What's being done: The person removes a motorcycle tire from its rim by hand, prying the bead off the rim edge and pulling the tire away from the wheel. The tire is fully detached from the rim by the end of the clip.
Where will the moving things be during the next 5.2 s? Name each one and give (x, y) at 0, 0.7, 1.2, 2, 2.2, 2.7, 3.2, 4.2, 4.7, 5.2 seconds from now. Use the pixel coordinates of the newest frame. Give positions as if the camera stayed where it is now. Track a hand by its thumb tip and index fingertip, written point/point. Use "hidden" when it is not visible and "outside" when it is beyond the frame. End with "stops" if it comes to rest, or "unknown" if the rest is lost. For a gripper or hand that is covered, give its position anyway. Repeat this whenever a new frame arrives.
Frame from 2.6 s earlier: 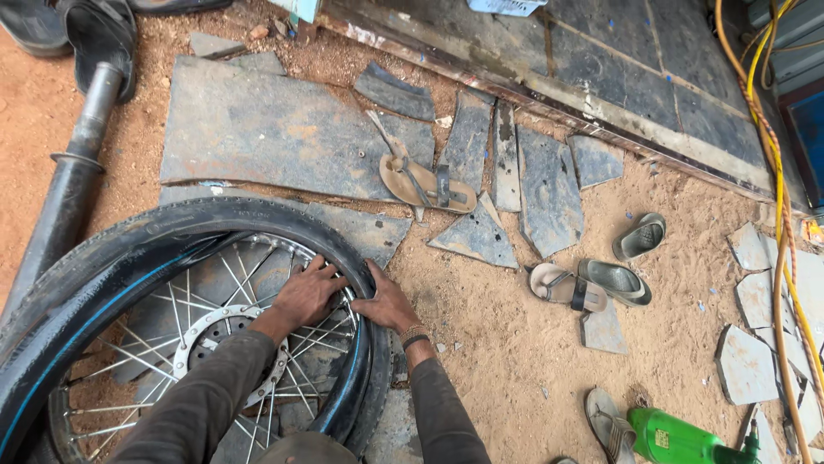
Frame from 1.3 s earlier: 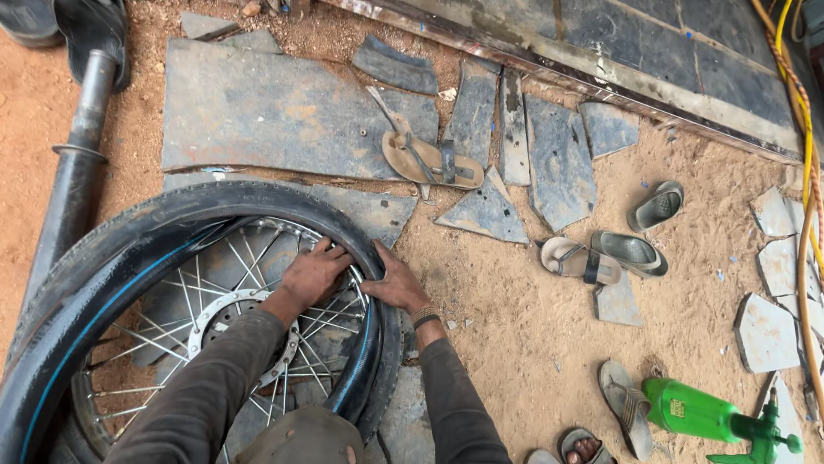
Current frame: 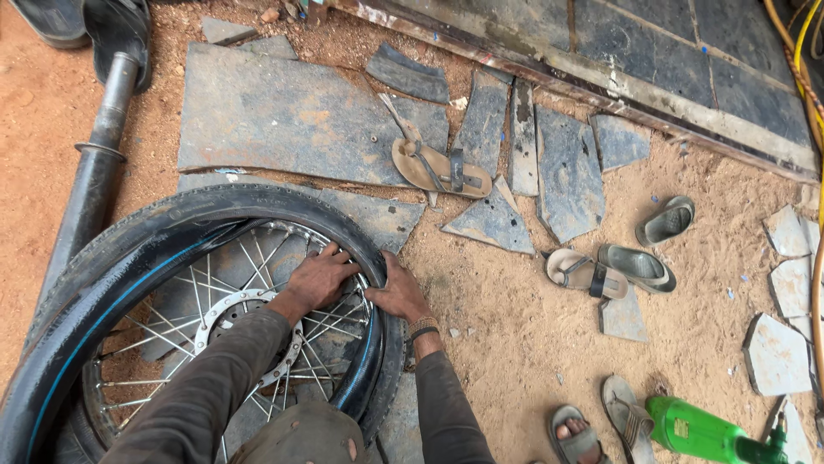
black motorcycle tire: (245, 201) (232, 211) (230, 204) (234, 202) (234, 194) (236, 199) (236, 205) (234, 215) (232, 215) (246, 212)
black inner tube with blue stripe: (122, 291) (113, 308) (106, 299) (109, 298) (102, 285) (107, 287) (91, 317) stops
chrome spoked wheel rim: (249, 340) (251, 347) (250, 340) (254, 335) (254, 326) (257, 328) (269, 332) (265, 343) stops
left hand: (344, 287)/(359, 271) (348, 293)/(363, 277) (350, 293)/(371, 278) (351, 303)/(369, 287) (349, 300)/(372, 287) (356, 297)/(373, 288) (317, 303)/(331, 280) (300, 299)/(298, 298) stops
right hand: (368, 296)/(385, 250) (372, 287)/(389, 251) (368, 294)/(382, 258) (376, 300)/(393, 267) (375, 303)/(393, 274) (371, 297)/(396, 274) (368, 296)/(397, 273) (373, 300)/(399, 276) (374, 309)/(407, 299) (379, 305)/(393, 280)

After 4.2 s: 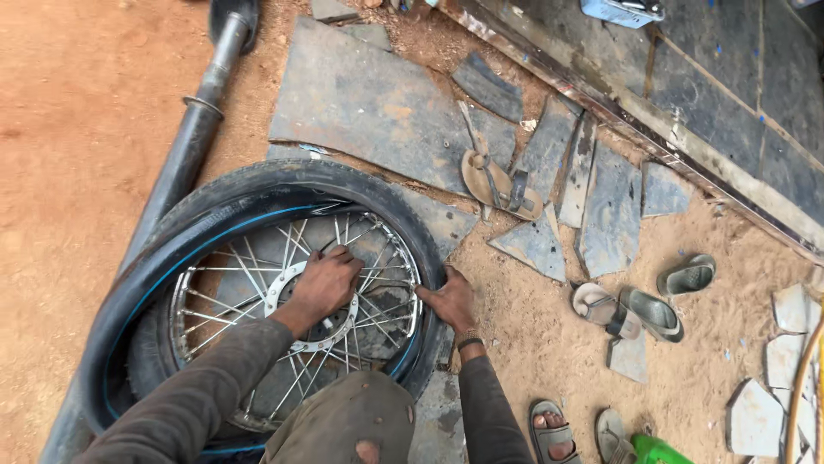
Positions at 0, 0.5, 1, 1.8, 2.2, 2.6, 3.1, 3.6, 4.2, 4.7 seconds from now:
black motorcycle tire: (299, 178) (296, 177) (310, 177) (308, 172) (306, 169) (305, 167) (307, 162) (302, 167) (303, 159) (294, 162)
black inner tube with blue stripe: (174, 267) (174, 267) (174, 267) (174, 267) (174, 267) (190, 246) (193, 237) (187, 241) (191, 235) (179, 256)
chrome spoked wheel rim: (312, 307) (308, 306) (314, 303) (313, 301) (310, 296) (306, 298) (307, 294) (302, 297) (302, 291) (292, 295)
left hand: (356, 275)/(353, 272) (357, 278)/(352, 274) (358, 276)/(354, 272) (374, 280)/(402, 261) (397, 282)/(419, 266) (398, 288)/(416, 276) (394, 291)/(415, 280) (395, 277)/(415, 274) (394, 276)/(410, 270) (373, 236)/(385, 228)
right hand: (414, 287)/(440, 268) (413, 295)/(443, 291) (421, 293)/(433, 270) (416, 286)/(442, 269) (422, 285)/(442, 278) (417, 286)/(434, 276) (409, 292)/(435, 277) (419, 296)/(430, 277) (416, 291)/(430, 271) (398, 258)/(428, 228)

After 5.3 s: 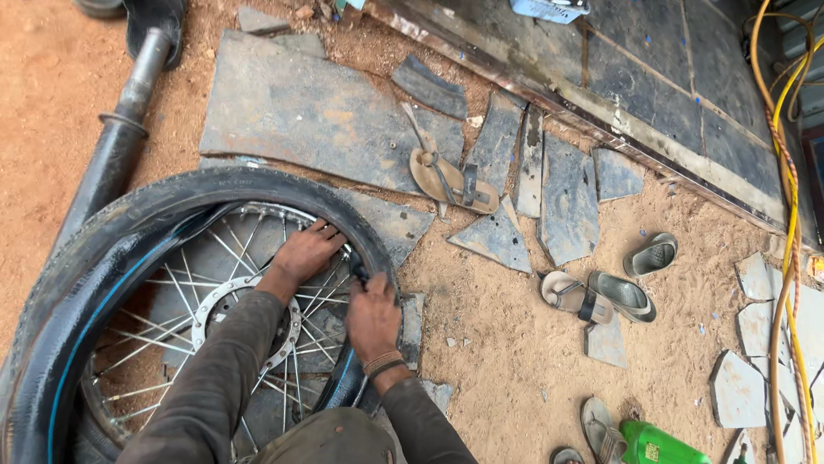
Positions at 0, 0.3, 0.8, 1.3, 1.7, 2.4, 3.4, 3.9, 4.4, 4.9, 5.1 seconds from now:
black motorcycle tire: (238, 184) (243, 191) (249, 191) (249, 184) (258, 185) (253, 183) (248, 186) (243, 189) (228, 189) (237, 191) (232, 196)
black inner tube with blue stripe: (116, 290) (117, 297) (120, 291) (117, 281) (127, 286) (119, 287) (109, 303) (99, 317) (83, 307) (95, 308) (89, 318)
chrome spoked wheel rim: (246, 325) (248, 331) (247, 332) (247, 320) (256, 326) (256, 326) (256, 326) (248, 332) (239, 333) (244, 336) (242, 341)
left hand: (325, 261)/(342, 241) (328, 259)/(344, 242) (328, 260)/(344, 242) (328, 255)/(343, 239) (354, 312)/(356, 297) (364, 315)/(369, 295) (360, 359)/(373, 339) (332, 282)/(336, 248) (335, 272)/(347, 238) (333, 269)/(343, 244) (332, 262)/(345, 243)
right hand: (358, 300)/(355, 282) (353, 281)/(360, 284) (365, 281)/(397, 263) (374, 284)/(398, 268) (377, 319)/(397, 320) (377, 326)/(408, 323) (376, 322)/(409, 310) (356, 271)/(390, 239) (354, 260)/(364, 234) (354, 262)/(364, 236) (357, 257)/(363, 236)

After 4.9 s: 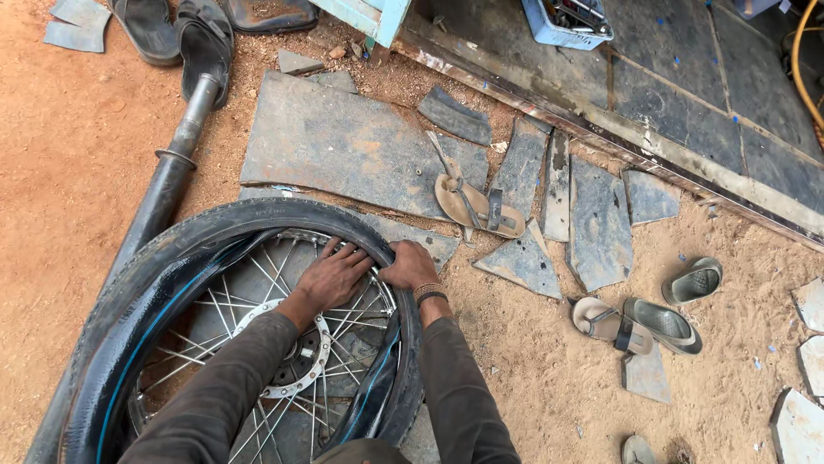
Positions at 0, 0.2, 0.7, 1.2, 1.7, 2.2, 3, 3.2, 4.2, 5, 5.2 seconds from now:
black motorcycle tire: (274, 213) (270, 217) (263, 216) (246, 213) (249, 209) (249, 213) (243, 214) (244, 222) (254, 220) (248, 213) (247, 218)
black inner tube with blue stripe: (152, 322) (147, 332) (143, 336) (143, 340) (146, 341) (139, 344) stops
left hand: (363, 284)/(372, 260) (362, 277)/(374, 258) (360, 278)/(374, 256) (362, 281)/(375, 258) (362, 270)/(376, 258) (354, 277)/(372, 258) (368, 281)/(374, 269) (369, 282)/(372, 275) (365, 277)/(376, 268) (364, 273)/(366, 273) (362, 272)/(361, 273)
right hand: (382, 277)/(392, 252) (386, 271)/(391, 251) (381, 272)/(390, 247) (384, 265)/(387, 240) (377, 275)/(394, 229) (376, 284)/(392, 240) (382, 277)/(385, 246) (385, 276)/(388, 247) (385, 283)/(395, 245) (377, 284)/(387, 249) (377, 283)/(387, 249)

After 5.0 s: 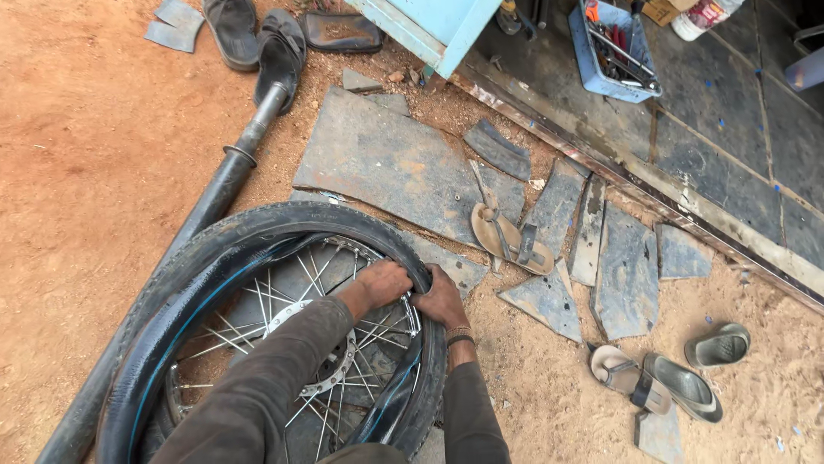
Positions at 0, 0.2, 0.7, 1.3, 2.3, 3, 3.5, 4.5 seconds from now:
black motorcycle tire: (303, 218) (301, 222) (274, 208) (258, 204) (288, 228) stops
black inner tube with blue stripe: (184, 316) (184, 322) (163, 320) (144, 323) (181, 337) (183, 334) (190, 334) (184, 338)
chrome spoked wheel rim: (308, 348) (306, 354) (300, 329) (295, 319) (302, 356) stops
left hand: (400, 290)/(401, 289) (397, 288)/(396, 289) (397, 283)/(395, 285) (393, 286)/(393, 283) (392, 284)/(393, 285) (377, 295)/(399, 287) (388, 293)/(388, 289) (386, 304)/(404, 291)
right hand: (413, 301)/(425, 269) (413, 300)/(426, 269) (404, 291)/(422, 267) (402, 287)/(417, 263) (397, 301)/(417, 263) (398, 302)/(418, 263) (398, 305)/(417, 269) (405, 296)/(422, 264)

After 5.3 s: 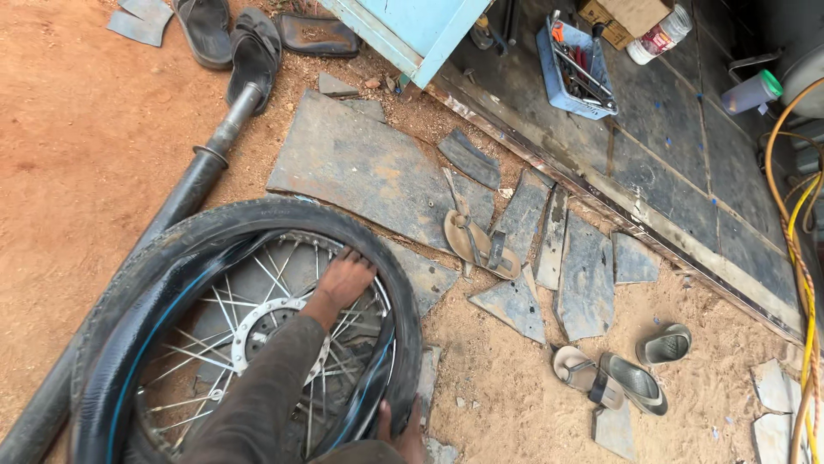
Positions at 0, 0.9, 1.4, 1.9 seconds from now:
black inner tube with blue stripe: (157, 316) (159, 297) (165, 322) (167, 318)
left hand: (367, 274)/(372, 262) (341, 240)/(354, 231) (313, 232)/(324, 207) (315, 232)/(327, 206)
right hand: (389, 396)/(421, 383) (337, 304)/(365, 254) (335, 299)/(367, 250) (332, 292)/(368, 248)

